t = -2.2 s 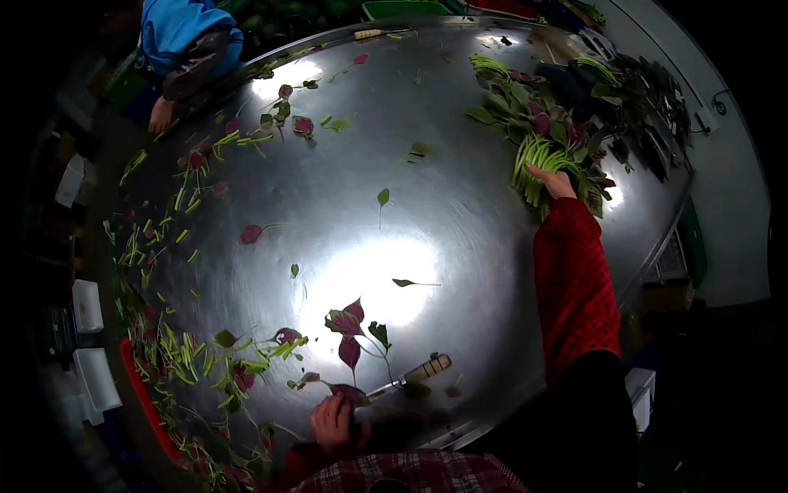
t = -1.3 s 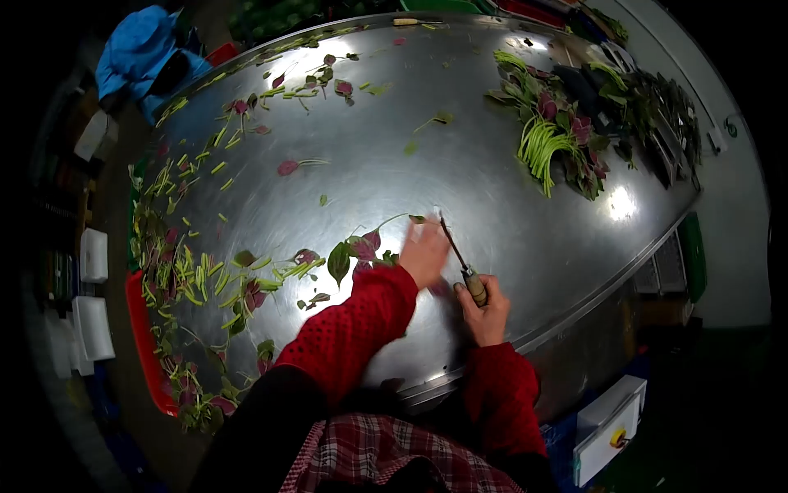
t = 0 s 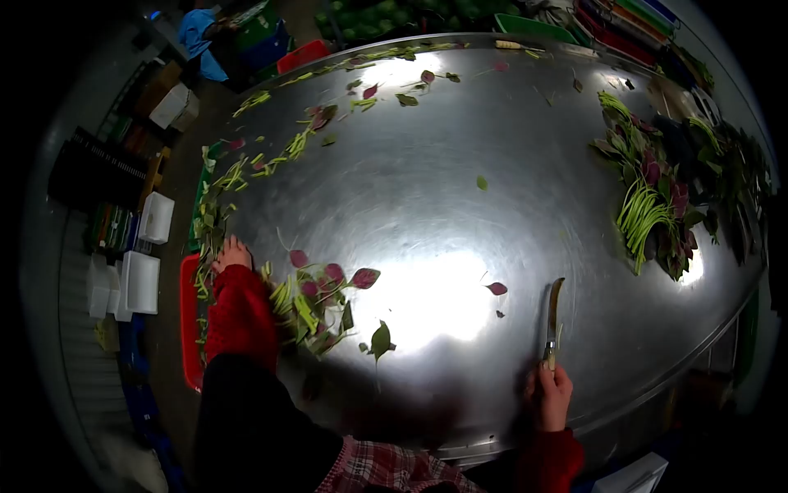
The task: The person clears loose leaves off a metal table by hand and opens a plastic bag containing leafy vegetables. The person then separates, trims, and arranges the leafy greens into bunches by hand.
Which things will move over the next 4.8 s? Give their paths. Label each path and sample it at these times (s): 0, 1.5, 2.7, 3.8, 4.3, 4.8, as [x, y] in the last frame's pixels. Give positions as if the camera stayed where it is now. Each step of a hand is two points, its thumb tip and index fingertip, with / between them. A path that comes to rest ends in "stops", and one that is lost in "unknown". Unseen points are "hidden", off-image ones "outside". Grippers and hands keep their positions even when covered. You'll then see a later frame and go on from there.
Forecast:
curved knife with wooden handle: [552, 335] [555, 354] [557, 354] [544, 363] [550, 347] [545, 346]
loose leaves and stem scraps: [289, 296] [220, 360] [217, 354] [226, 379] stops
left hand: [242, 246]/[234, 236] [450, 213]/[445, 183] [219, 310]/[211, 303] [322, 381]/[308, 360] [360, 401]/[353, 376] [365, 398]/[353, 373]
right hand: [541, 366]/[537, 372] [533, 374]/[544, 376] [534, 366]/[552, 362] [524, 384]/[539, 381] [532, 366]/[546, 364] [529, 377]/[540, 372]

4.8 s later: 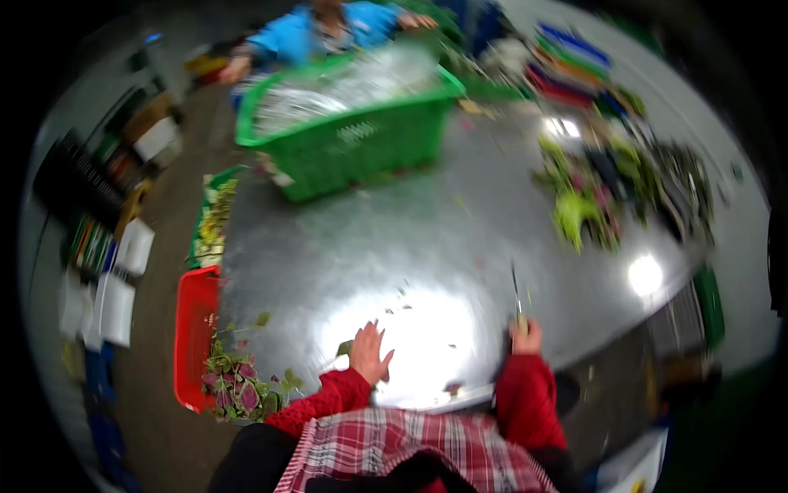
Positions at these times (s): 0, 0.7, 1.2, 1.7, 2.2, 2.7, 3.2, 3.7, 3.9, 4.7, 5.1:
curved knife with wooden handle: [518, 304] [565, 324] [566, 318] [562, 321] [562, 322] [556, 323] [553, 325] [547, 329] [546, 331] [480, 359] [480, 358]
loose leaves and stem scraps: [240, 382] [240, 382] [240, 382] [240, 382] [240, 382] [231, 382] [237, 393] [213, 365] [232, 368] stops
clear plastic bag of leafy greens: [345, 92] [345, 92] [345, 92] [345, 92] [345, 92] [345, 92] [345, 92] [345, 92] [345, 92] [370, 196] [382, 195]
left hand: [392, 352]/[382, 329] [520, 309]/[520, 304] [362, 318]/[353, 302] [430, 395]/[438, 385] [379, 377]/[371, 366] [307, 367]/[292, 344] [390, 356]/[381, 330] [246, 344]/[228, 331] [341, 389]/[340, 388] [378, 298]/[371, 274] [387, 276]/[386, 270]
right hand: [512, 324]/[519, 321] [552, 342]/[554, 344] [558, 335]/[559, 340] [555, 340]/[556, 344] [561, 337]/[559, 345] [553, 344]/[554, 347] [552, 339]/[556, 344] [547, 349]/[557, 348] [547, 348]/[555, 346] [504, 364]/[513, 351] [504, 355]/[515, 351]

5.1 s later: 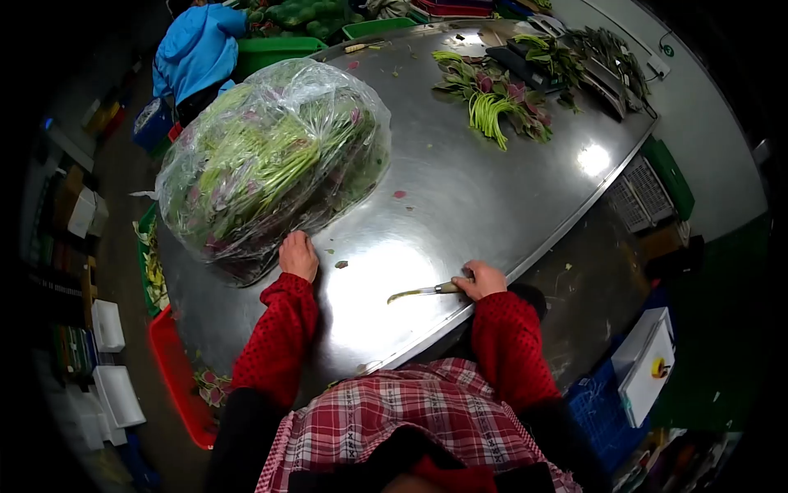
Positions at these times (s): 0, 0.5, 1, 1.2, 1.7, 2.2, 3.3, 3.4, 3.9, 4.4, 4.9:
clear plastic bag of leafy greens: [273, 166] [268, 163] [271, 159] [273, 165] [261, 179] [240, 188] [236, 170] [236, 169] [233, 188] [241, 183] [241, 183]
small handful of amaranth stalks: hidden hidden hidden hidden hidden hidden hidden hidden hidden [267, 241] [252, 277]
left hand: [309, 242]/[305, 237] [288, 244]/[287, 246] [295, 233]/[294, 229] [297, 234]/[295, 238] [315, 315]/[312, 329] [278, 373]/[262, 394] [179, 196]/[157, 185] [171, 209]/[160, 199] [133, 274]/[118, 268] [298, 283]/[285, 271] [255, 269]/[264, 276]
right hand: [456, 280]/[467, 272] [458, 274]/[468, 265] [466, 273]/[474, 266] [459, 272]/[468, 266] [459, 268]/[466, 261] [308, 176]/[317, 169] [254, 235]/[239, 217] [268, 211]/[245, 196] [357, 106]/[341, 86] [295, 234]/[302, 203] [313, 269]/[315, 259]

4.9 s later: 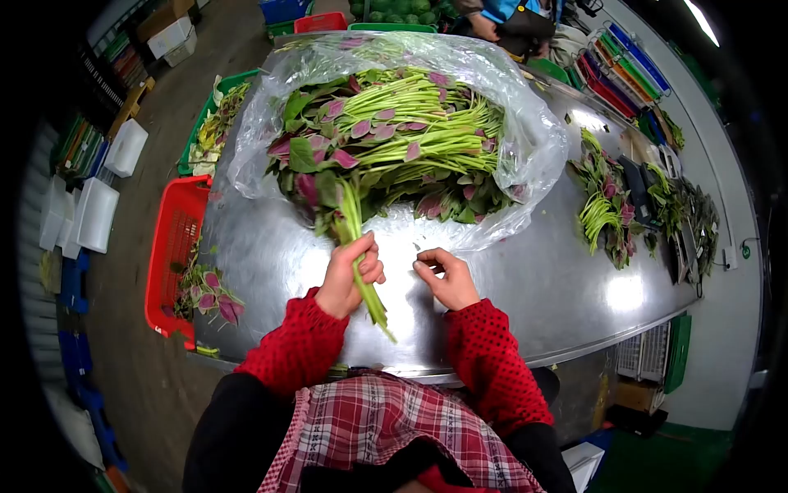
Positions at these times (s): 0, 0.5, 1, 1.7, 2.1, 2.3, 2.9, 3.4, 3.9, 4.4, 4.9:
clear plastic bag of leafy greens: [396, 136] [396, 136] [406, 144] [406, 121] [407, 106] [397, 115] [402, 139] [424, 115] stops
small handful of amaranth stalks: [350, 234] [398, 198] [379, 210] [379, 210] [379, 210] [379, 210] [379, 210] [379, 210] [395, 212] hidden hidden
left hand: [366, 233]/[372, 247] [446, 207]/[445, 219] [394, 236]/[391, 227] [423, 196]/[410, 188] [308, 34]/[313, 10] [276, 26]/[304, 3] [278, 112]/[276, 104] [282, 157]/[272, 127] [399, 214]/[407, 211] [425, 196]/[427, 144] [413, 172]/[423, 153]
right hand: [415, 267]/[419, 257] [448, 242]/[461, 219] [514, 259]/[512, 258] [505, 122]/[504, 116] [544, 51]/[529, 24] [541, 40]/[525, 23] [521, 176]/[519, 170] [488, 296]/[488, 293] [428, 250]/[407, 245] [459, 170]/[435, 165] [434, 182]/[430, 176]

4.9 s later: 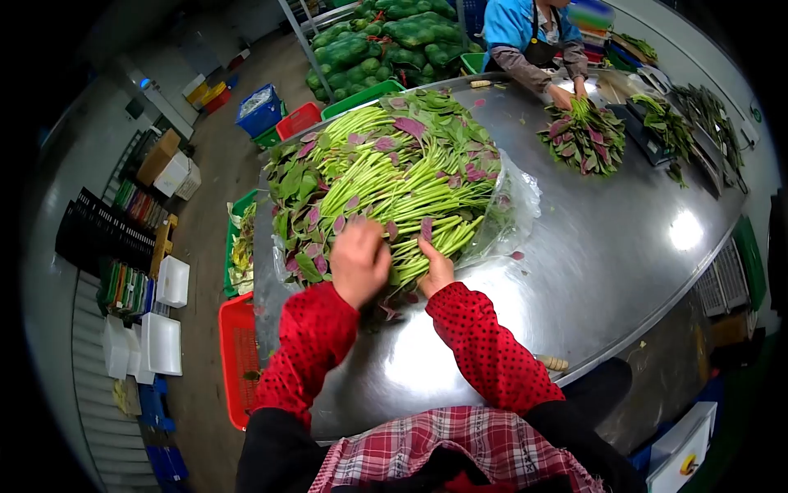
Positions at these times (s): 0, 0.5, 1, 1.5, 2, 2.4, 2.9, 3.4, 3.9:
large bunch of amaranth greens: hidden [335, 204] [324, 207] [267, 242] [344, 299] [301, 302] [385, 237] [389, 303] [353, 316]
left hand: [383, 246]/[381, 228] [358, 228]/[340, 200] [342, 217]/[327, 197] [306, 237]/[299, 213] [380, 316]/[379, 296] [319, 304]/[309, 288] [419, 247]/[413, 221] [389, 335]/[390, 297] [369, 322]/[362, 290]
right hand: [419, 240]/[418, 234] [411, 239]/[413, 235] [411, 242]/[413, 237] [421, 242]/[417, 241] [423, 247]/[412, 257] [429, 256]/[427, 251] [431, 244]/[425, 234] [384, 299]/[387, 276] [349, 349]/[366, 269]

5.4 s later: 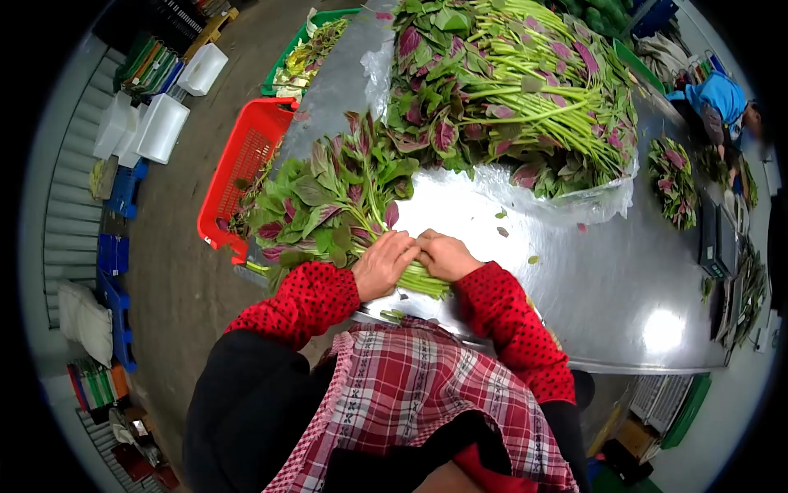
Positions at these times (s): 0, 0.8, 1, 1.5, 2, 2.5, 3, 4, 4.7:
curved knife with wooden handle: [542, 320] [542, 320] [534, 306] [462, 235] [460, 248] [464, 251] [465, 222] [549, 271] [614, 313]
large bunch of amaranth greens: [351, 228] [363, 213] [363, 211] [365, 212] [363, 212] [366, 212] [369, 198] [423, 232] [288, 194]
left hand: [395, 269]/[415, 247] [418, 246]/[426, 231] [418, 241]/[424, 227] [425, 235]/[429, 221] [423, 235]/[426, 223] [422, 239]/[427, 223] [426, 238]/[434, 214] [420, 181]/[443, 156] [233, 143]/[233, 156]
right hand: [421, 254]/[411, 241] [472, 227]/[474, 214] [544, 307]/[557, 287] [465, 261]/[472, 257] [458, 269]/[466, 269] [456, 263]/[460, 266] [446, 227]/[446, 230] [535, 285]/[536, 279] [560, 320]/[586, 315]

